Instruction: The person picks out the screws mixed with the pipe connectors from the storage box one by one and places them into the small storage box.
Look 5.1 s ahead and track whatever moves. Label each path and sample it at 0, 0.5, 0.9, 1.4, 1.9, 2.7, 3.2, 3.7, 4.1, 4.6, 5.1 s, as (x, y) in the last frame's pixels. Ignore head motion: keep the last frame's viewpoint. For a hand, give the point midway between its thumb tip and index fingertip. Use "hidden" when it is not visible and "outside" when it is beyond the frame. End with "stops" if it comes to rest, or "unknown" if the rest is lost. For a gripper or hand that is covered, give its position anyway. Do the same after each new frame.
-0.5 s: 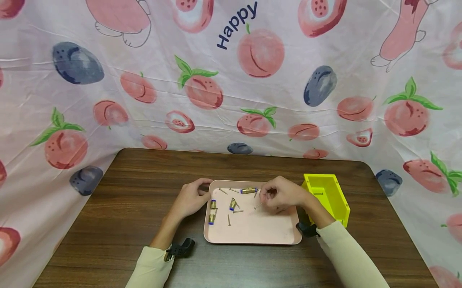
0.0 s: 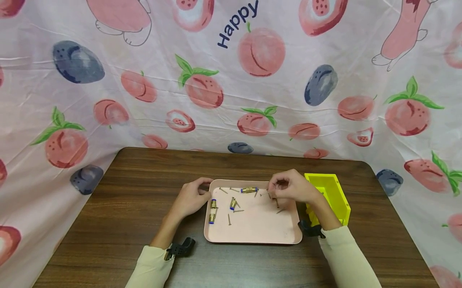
small metal screw: (265, 194) (279, 187) (294, 184) (309, 182) (319, 181) (325, 186) (323, 193) (327, 212) (327, 212) (327, 212) hidden
right hand: (263, 193) (278, 186) (291, 184) (308, 184) (315, 181) (321, 184) (322, 185) (321, 183) (315, 181) (305, 179) (291, 180)

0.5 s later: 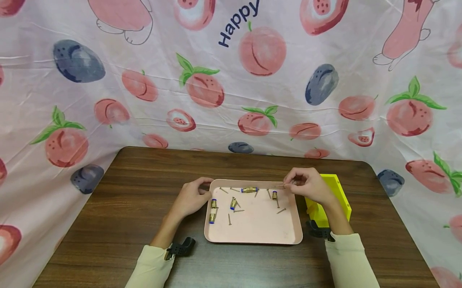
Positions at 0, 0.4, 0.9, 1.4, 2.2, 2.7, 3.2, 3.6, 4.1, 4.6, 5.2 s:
small metal screw: (280, 186) (294, 184) (310, 181) (320, 181) (326, 186) (324, 193) (328, 212) (328, 212) (328, 212) hidden hidden
right hand: (278, 186) (292, 184) (309, 184) (316, 181) (322, 184) (323, 185) (321, 184) (316, 181) (306, 179) (291, 180) (276, 188)

